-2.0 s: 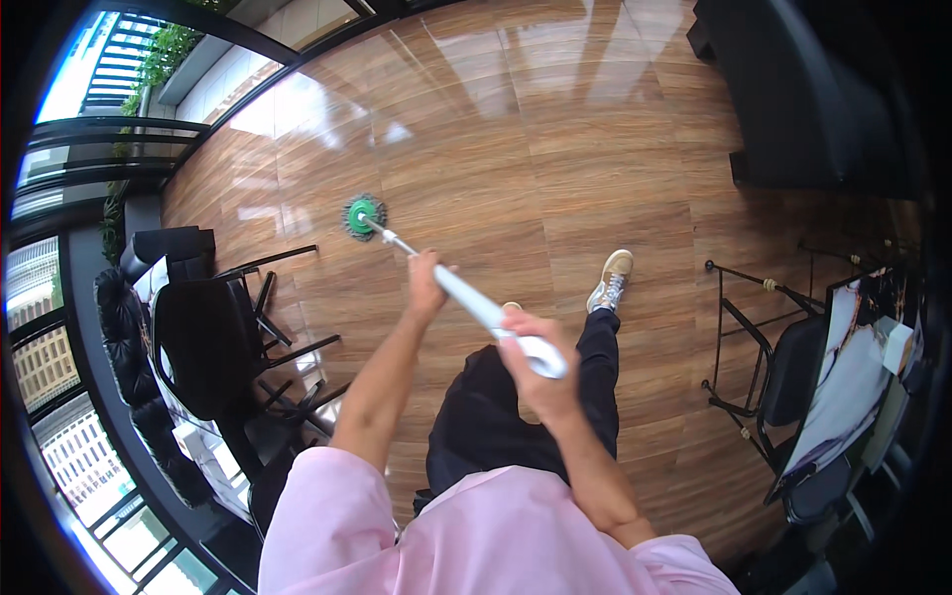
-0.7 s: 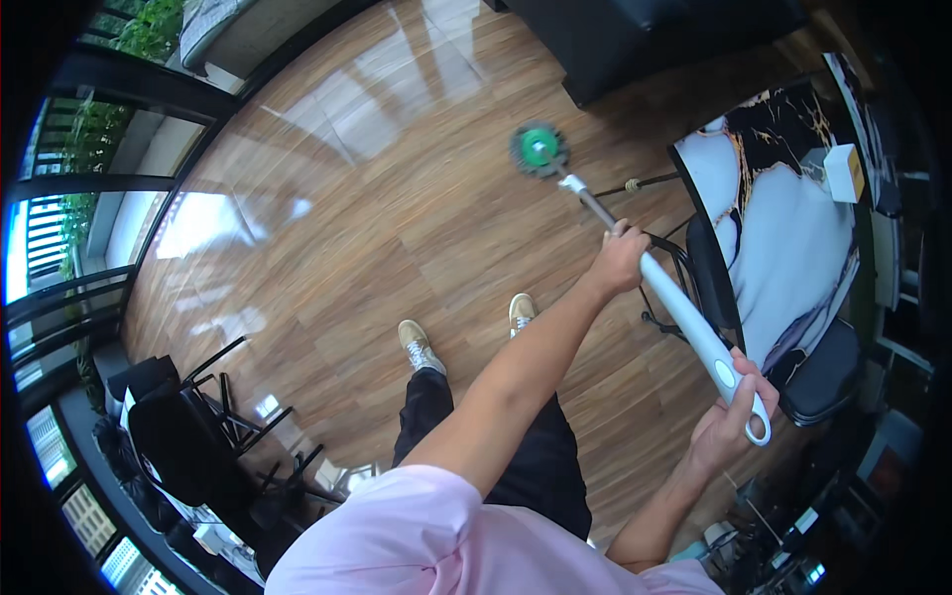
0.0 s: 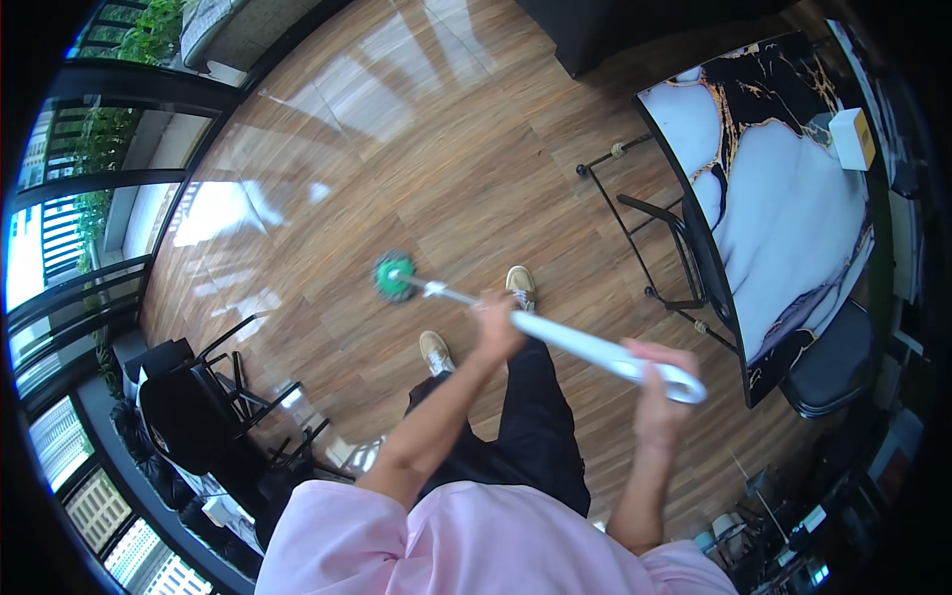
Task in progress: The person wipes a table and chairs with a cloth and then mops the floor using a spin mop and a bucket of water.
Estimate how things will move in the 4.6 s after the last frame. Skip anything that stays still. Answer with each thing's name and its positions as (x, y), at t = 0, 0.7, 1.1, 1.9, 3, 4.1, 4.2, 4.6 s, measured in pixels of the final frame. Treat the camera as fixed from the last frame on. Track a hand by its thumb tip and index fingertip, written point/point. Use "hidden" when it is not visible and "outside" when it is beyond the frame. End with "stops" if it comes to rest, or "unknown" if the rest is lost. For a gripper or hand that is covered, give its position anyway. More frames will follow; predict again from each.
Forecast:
spin mop with green head and white handle: (503, 312) (337, 400) (397, 414) (375, 449) (641, 422) (543, 498) (559, 497) (436, 530)
left hand: (518, 318)/(513, 312) (381, 375)/(370, 376) (440, 395)/(437, 391) (399, 424)/(387, 418) (642, 411)/(641, 404) (575, 489)/(571, 485) (591, 495)/(588, 487) (447, 504)/(431, 500)
right hand: (634, 371)/(640, 359) (381, 463)/(384, 461) (478, 503)/(479, 496) (422, 497)/(425, 488) (742, 483)/(741, 477) (638, 582)/(639, 574) (652, 586)/(654, 576) (482, 565)/(481, 556)

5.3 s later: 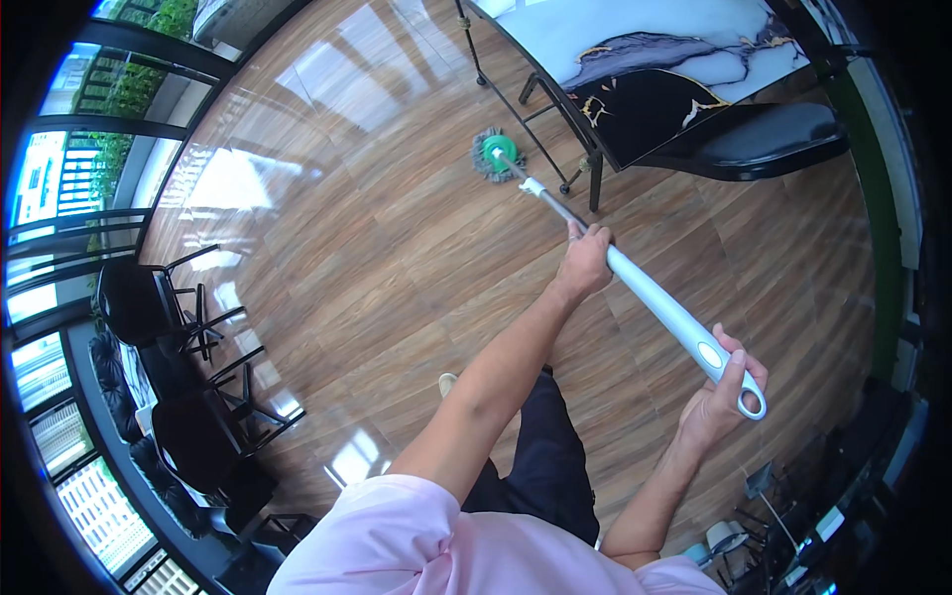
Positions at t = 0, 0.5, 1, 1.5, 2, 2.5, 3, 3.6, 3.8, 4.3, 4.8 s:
spin mop with green head and white handle: (598, 245) (525, 343) (462, 415) (390, 461) (584, 415) (368, 474) (352, 490) (314, 488) (323, 480) (262, 480) (270, 490)
left hand: (605, 265)/(605, 249) (546, 340)/(536, 339) (500, 404)/(496, 396) (423, 442)/(414, 433) (616, 427)/(617, 406) (421, 451)/(387, 443) (415, 540)/(405, 533) (496, 572)/(501, 567) (474, 574)/(480, 569) (386, 582)/(393, 578) (381, 577)/(386, 573)
right hand: (736, 356)/(735, 354) (651, 425)/(660, 415) (580, 515)/(581, 505) (441, 515)/(444, 508) (680, 552)/(683, 539) (423, 515)/(416, 487) (397, 513)/(381, 486) (344, 495)/(332, 479) (349, 496)/(337, 478) (281, 482)/(274, 470) (286, 490)/(278, 480)

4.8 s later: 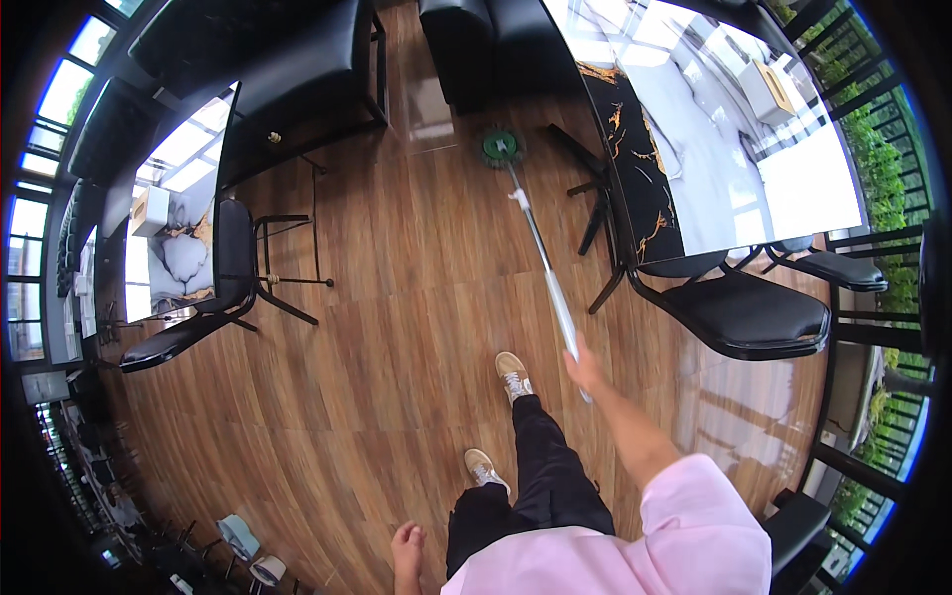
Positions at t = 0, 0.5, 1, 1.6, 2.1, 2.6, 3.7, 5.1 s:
spin mop with green head and white handle: (544, 260) (559, 432) (516, 257) (563, 209) (549, 181) (533, 303) (660, 434) (749, 311)
left hand: (419, 531)/(417, 526) (424, 571)/(424, 567) (373, 519)/(373, 514) (388, 517)/(389, 515) (380, 509)/(383, 506) (354, 510)/(355, 506) (446, 543)/(441, 534) (806, 344)/(808, 327)
right hand: (568, 361)/(581, 339) (588, 536)/(603, 516) (521, 332)/(541, 311) (554, 287)/(574, 267) (539, 232)/(563, 216) (542, 393)/(558, 362) (632, 505)/(649, 487) (738, 349)/(740, 333)

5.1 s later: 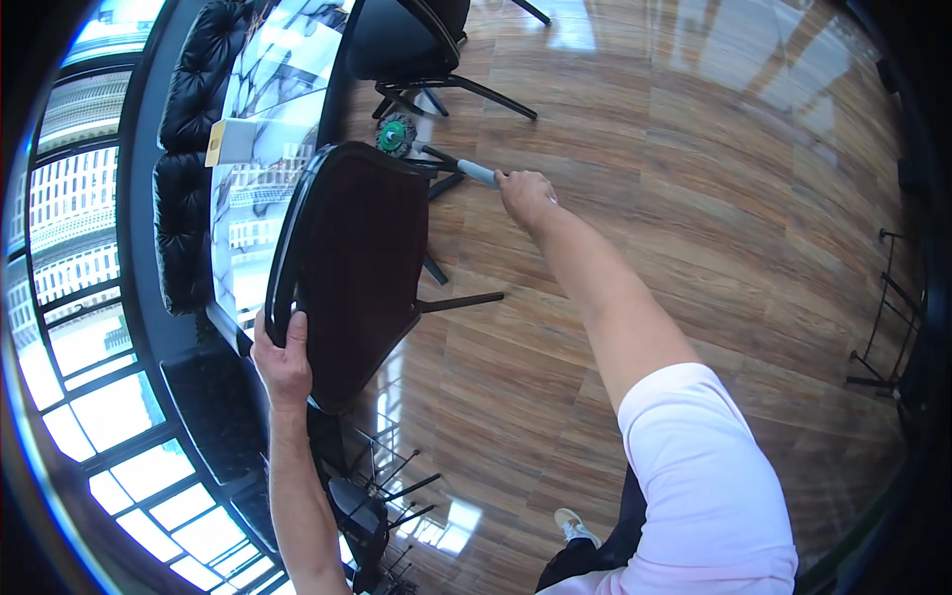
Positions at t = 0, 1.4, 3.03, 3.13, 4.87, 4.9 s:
spin mop with green head and white handle: (460, 165) (667, 323) (691, 515) (678, 509) (540, 529) (518, 530)
left hand: (295, 313)/(282, 299) (292, 326)/(285, 316) outside/(539, 593) outside outside outside
right hand: (521, 189)/(503, 174) (718, 467)/(729, 432) (729, 578)/(733, 554) (719, 570)/(720, 547) (607, 558)/(596, 544) (584, 554)/(573, 539)

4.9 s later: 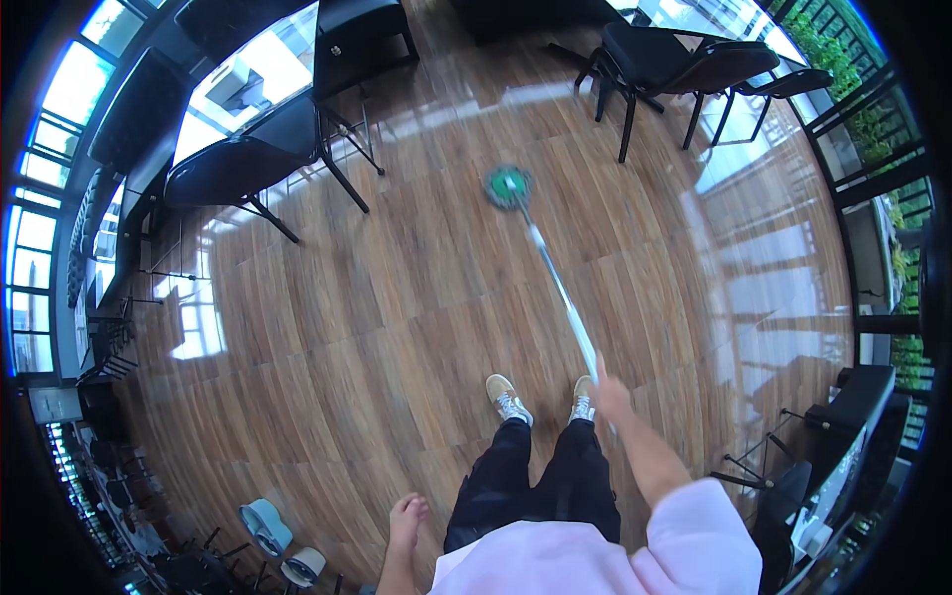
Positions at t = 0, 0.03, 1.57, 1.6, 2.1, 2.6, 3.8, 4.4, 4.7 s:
spin mop with green head and white handle: (562, 292) (546, 269) (459, 234) (460, 246) (383, 104) (449, 270) (314, 269) (348, 317) (302, 229)
left hand: (417, 506)/(420, 502) (414, 499)/(417, 495) (230, 150)/(214, 136) (219, 158)/(202, 145) (225, 157)/(213, 152) (226, 162)/(213, 147) (239, 437)/(243, 433) (247, 480)/(255, 482) (224, 429)/(230, 429)
right hand: (593, 389)/(604, 356) (584, 359)/(594, 327) (495, 312)/(504, 277) (506, 343)/(514, 304) (402, 153)/(408, 133) (479, 380)/(492, 345) (333, 334)/(344, 311) (353, 411)/(369, 388) (307, 289)/(320, 268)

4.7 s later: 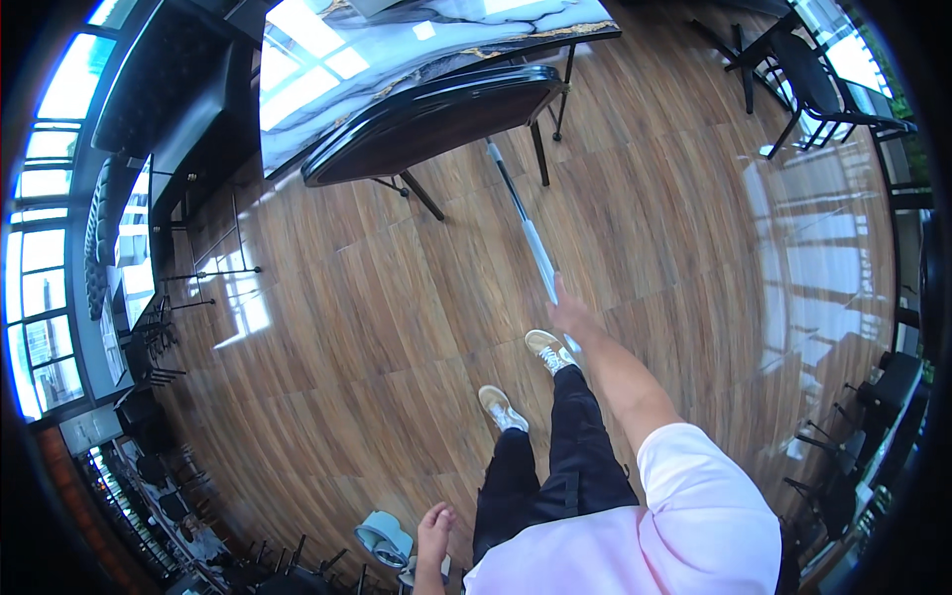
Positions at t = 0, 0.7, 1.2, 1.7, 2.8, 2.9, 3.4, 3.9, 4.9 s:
spin mop with green head and white handle: (525, 220) (466, 235) (500, 290) (510, 278) (313, 204) (310, 240) (430, 504) (553, 579) (779, 504)
left hand: (446, 512)/(447, 505) (432, 524)/(436, 519) (441, 539)/(445, 534) (426, 531)/(429, 527) (306, 502)/(313, 499) (308, 501)/(316, 499) (322, 465)/(326, 458) (490, 540)/(495, 532) (758, 493)/(770, 477)
right hand: (550, 305)/(562, 274) (520, 315)/(526, 281) (552, 400)/(562, 368) (567, 401)/(577, 367) (322, 254)/(335, 254) (327, 283)/(338, 284) (442, 553)/(454, 544) outside/(517, 594) (757, 552)/(757, 544)

